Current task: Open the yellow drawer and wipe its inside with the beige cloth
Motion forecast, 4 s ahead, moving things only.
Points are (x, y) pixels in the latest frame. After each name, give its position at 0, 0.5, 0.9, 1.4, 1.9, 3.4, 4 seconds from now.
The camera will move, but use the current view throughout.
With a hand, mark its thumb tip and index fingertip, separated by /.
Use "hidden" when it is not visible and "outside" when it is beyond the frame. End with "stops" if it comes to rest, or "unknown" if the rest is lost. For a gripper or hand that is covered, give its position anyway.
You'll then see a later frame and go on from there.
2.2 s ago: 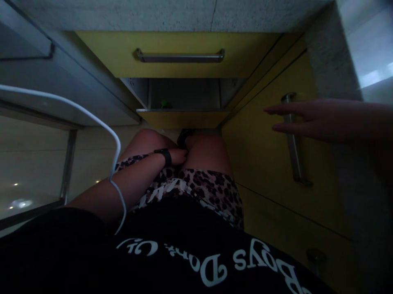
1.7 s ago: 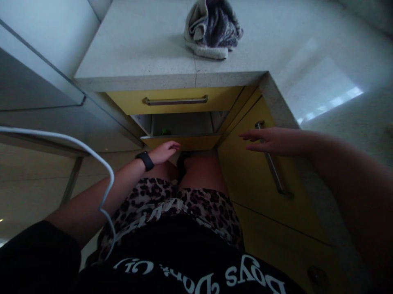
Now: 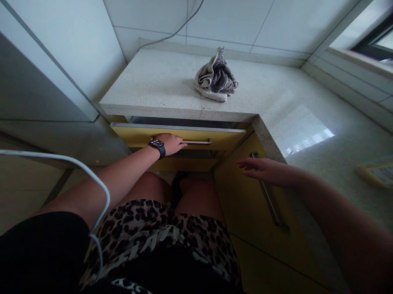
yellow drawer with white interior: (179, 136) (180, 141) (180, 143) (179, 146) (179, 151) (178, 164) (175, 164)
left hand: (188, 145)/(178, 146) (188, 159)/(177, 160) (188, 169)/(177, 170) (187, 178)/(177, 179) (186, 188)/(175, 189) (175, 228)/(178, 211) (188, 183)/(189, 188)
right hand: (242, 172)/(236, 164) (241, 171)/(235, 164) (241, 170)/(236, 163) (244, 163)/(242, 164) (244, 162)/(243, 161) (242, 167)/(242, 165) (244, 163)/(243, 164)

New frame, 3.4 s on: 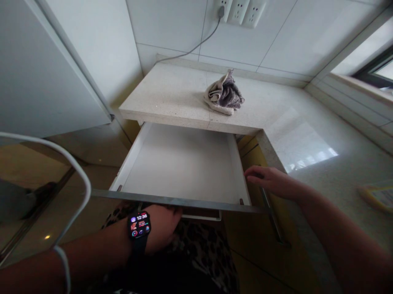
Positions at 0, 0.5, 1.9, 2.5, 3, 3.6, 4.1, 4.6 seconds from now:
beige cloth: (223, 95) (223, 95) (224, 103) (182, 157) (175, 154) (192, 143) (155, 160) (188, 141)
left hand: (176, 235)/(180, 218) (192, 190)/(192, 195) (193, 199)/(190, 202) (193, 199)/(193, 204) (193, 199)/(195, 203) (188, 199)/(189, 200) stops
right hand: (246, 178)/(245, 176) (248, 175)/(247, 176) (219, 108)/(228, 96) (188, 166)/(184, 155) (174, 172)/(172, 154) (192, 155)/(192, 141) (164, 171)/(156, 162) (188, 153)/(188, 139)

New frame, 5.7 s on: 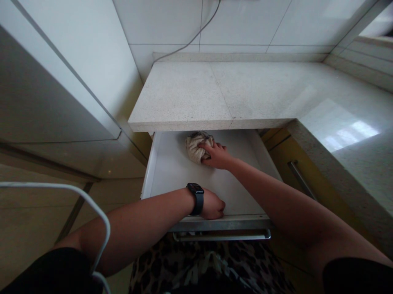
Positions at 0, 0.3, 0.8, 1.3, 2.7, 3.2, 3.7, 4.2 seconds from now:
beige cloth: (200, 147) (175, 170) (194, 151) (199, 147) (199, 147) (199, 147) (179, 169) (191, 158)
right hand: (202, 162)/(199, 146) (190, 184)/(176, 173) (201, 166)/(195, 150) (203, 162)/(199, 146) (203, 162)/(199, 146) (203, 162)/(199, 146) (193, 185)/(181, 173) (202, 172)/(191, 157)

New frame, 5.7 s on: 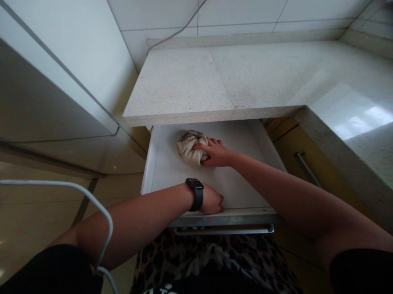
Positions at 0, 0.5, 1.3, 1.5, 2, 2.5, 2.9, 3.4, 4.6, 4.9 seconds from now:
beige cloth: (193, 148) (186, 157) (193, 147) (190, 150) (204, 138) stops
right hand: (202, 164)/(193, 147) (199, 171)/(187, 157) (200, 162)/(193, 145) (199, 166)/(190, 149) (210, 154)/(205, 137) stops

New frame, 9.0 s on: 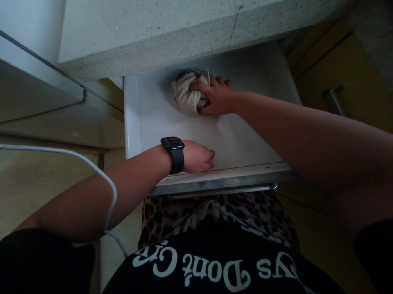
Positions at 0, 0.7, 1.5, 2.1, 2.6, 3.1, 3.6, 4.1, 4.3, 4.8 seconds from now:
beige cloth: (191, 91) (190, 92) (189, 92) (188, 92) (188, 93) (188, 93) (184, 95) (185, 96) (186, 97) (183, 102)
left hand: (215, 163)/(210, 161) (214, 163)/(209, 161) (213, 163)/(208, 161) (213, 162)/(209, 161) (213, 162)/(210, 160) (213, 161)/(209, 159) (214, 161)/(210, 160) (217, 165)/(213, 164) (218, 168)/(213, 168) (246, 172)/(226, 175)
right hand: (200, 111)/(192, 88) (198, 112)/(190, 89) (200, 112)/(189, 88) (199, 112)/(188, 89) (199, 112)/(188, 89) (199, 113)/(187, 89) (195, 116)/(184, 93) (196, 117)/(186, 93) (196, 117)/(187, 93) (194, 123)/(182, 103)

